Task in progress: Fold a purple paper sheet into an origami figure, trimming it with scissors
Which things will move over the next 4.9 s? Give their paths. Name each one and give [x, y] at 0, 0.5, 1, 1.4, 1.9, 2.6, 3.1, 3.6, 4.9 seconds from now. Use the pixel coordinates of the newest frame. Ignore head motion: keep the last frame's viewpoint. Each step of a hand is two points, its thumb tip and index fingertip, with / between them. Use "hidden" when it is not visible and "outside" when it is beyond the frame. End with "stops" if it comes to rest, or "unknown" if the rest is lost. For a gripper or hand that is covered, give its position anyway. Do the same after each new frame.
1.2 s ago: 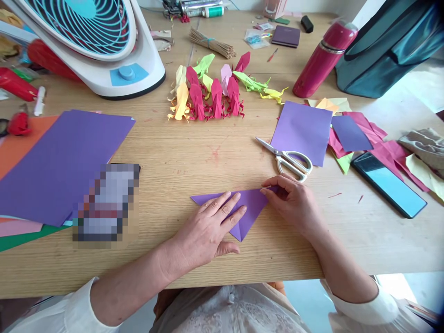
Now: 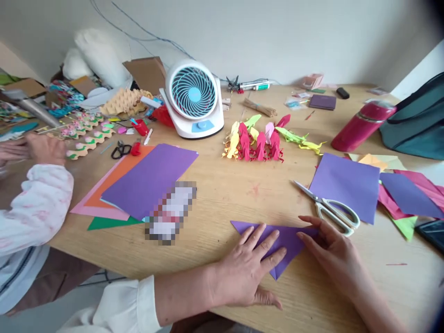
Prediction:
folded purple origami paper: [277, 243] [278, 244] [276, 246] [277, 246] [276, 246] [277, 254] [277, 249] [274, 246] [275, 246]
left hand: [287, 313]/[287, 250] [270, 256]/[275, 237] [257, 237]/[270, 232] [257, 235]/[267, 234] [260, 236]/[266, 233] [262, 243]/[262, 238] [271, 258]/[268, 235] [267, 248]/[272, 230] [269, 248]/[273, 233]
right hand: [301, 233]/[300, 218] [302, 233]/[301, 219] [300, 232]/[299, 217] [295, 233]/[302, 212] [295, 236]/[296, 221] [285, 241]/[285, 228] [284, 242]/[286, 227] [283, 241]/[284, 224] [303, 253]/[291, 242]

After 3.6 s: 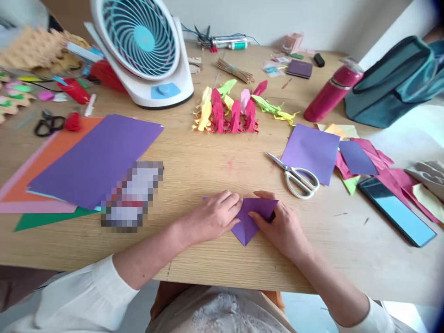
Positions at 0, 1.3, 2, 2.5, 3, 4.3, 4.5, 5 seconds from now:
left hand: [240, 220]/[245, 203] [242, 219]/[246, 205] [241, 223]/[245, 205] [242, 222]/[245, 206] [240, 220]/[245, 206] [240, 219]/[246, 211] stops
right hand: [254, 212]/[256, 196] [271, 219]/[261, 211] [269, 210]/[262, 205] [269, 218]/[257, 211] [260, 227]/[251, 222] [263, 236]/[251, 232] [262, 236]/[251, 232] [264, 237]/[255, 237]

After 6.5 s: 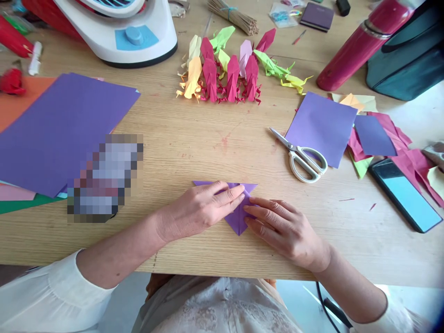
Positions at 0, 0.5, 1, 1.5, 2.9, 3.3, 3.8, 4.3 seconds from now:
left hand: [228, 203]/[245, 197] [230, 206]/[246, 198] [227, 203]/[245, 198] [227, 203]/[245, 198] [240, 225]/[243, 202] [236, 224]/[246, 200] stops
right hand: [259, 226]/[250, 225] [258, 227]/[249, 226] [258, 228]/[250, 227] [258, 227]/[249, 227] [275, 136]/[268, 117] [264, 196]/[251, 193] [259, 206]/[243, 195] [257, 204]/[241, 192]

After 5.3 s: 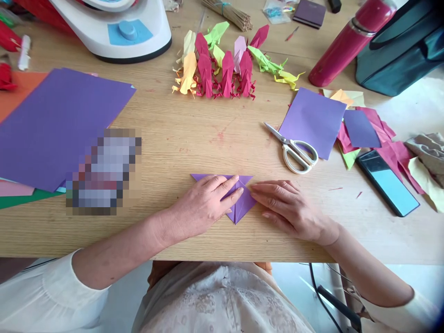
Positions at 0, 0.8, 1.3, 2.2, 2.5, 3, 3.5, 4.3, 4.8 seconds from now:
folded purple origami paper: [234, 194] [229, 185] [228, 183] [225, 182] [225, 182] [226, 184] [228, 187] stops
left hand: [228, 205]/[242, 190] [230, 208]/[243, 187] [227, 208]/[239, 195] [224, 257]/[232, 207] [220, 256]/[230, 207] [216, 209]/[221, 200] [230, 182]/[230, 163] [236, 170]/[230, 172] [234, 167]/[233, 173]
right hand: [267, 213]/[251, 196] [268, 211]/[256, 204] [252, 190]/[234, 182] [250, 188]/[236, 175] [247, 201]/[236, 185] [237, 187]/[242, 175] [243, 189]/[238, 186] [252, 190]/[237, 189] [250, 189]/[237, 188]

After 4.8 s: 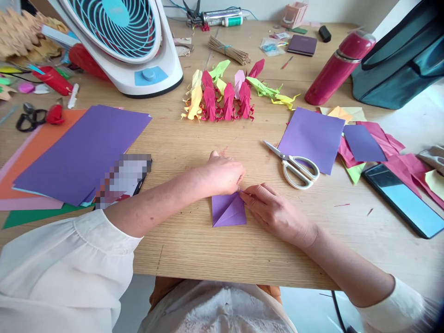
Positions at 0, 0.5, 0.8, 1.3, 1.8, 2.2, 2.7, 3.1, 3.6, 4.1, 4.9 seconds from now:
folded purple origami paper: [228, 204] [228, 204] [228, 203] [228, 201] [228, 206] [230, 209] [237, 212] [240, 211] stops
left hand: [235, 184]/[234, 189] [235, 183]/[235, 188] [231, 184]/[228, 185] [226, 180]/[227, 181] [227, 192]/[227, 193] [224, 207]/[229, 210] [230, 214]/[232, 216] [233, 214]/[237, 211] [230, 219]/[241, 213] [227, 222]/[241, 217] [226, 226]/[240, 223]
right hand: [250, 205]/[238, 204] [250, 204]/[238, 204] [250, 205]/[237, 201] [253, 206]/[239, 201] [253, 207]/[238, 200] [253, 206]/[239, 196] [254, 208]/[242, 200] [251, 217]/[239, 204] stops

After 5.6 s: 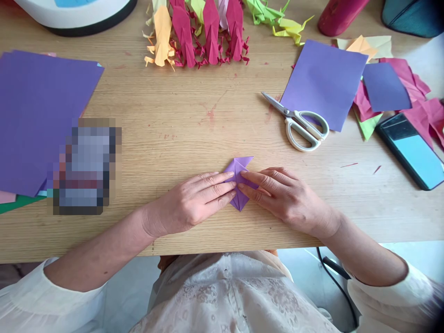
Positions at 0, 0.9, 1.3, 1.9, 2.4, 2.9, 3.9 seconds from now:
left hand: [221, 201]/[237, 198] [221, 203]/[237, 201] [221, 203]/[238, 201] [221, 202]/[239, 200] [220, 205]/[238, 200] [220, 205]/[240, 202] [223, 189]/[234, 177]
right hand: [257, 197]/[240, 191] [260, 201]/[241, 188] [259, 211]/[245, 198] [260, 212]/[246, 204] [264, 215]/[248, 206] [259, 222]/[240, 208] [259, 221]/[241, 207]

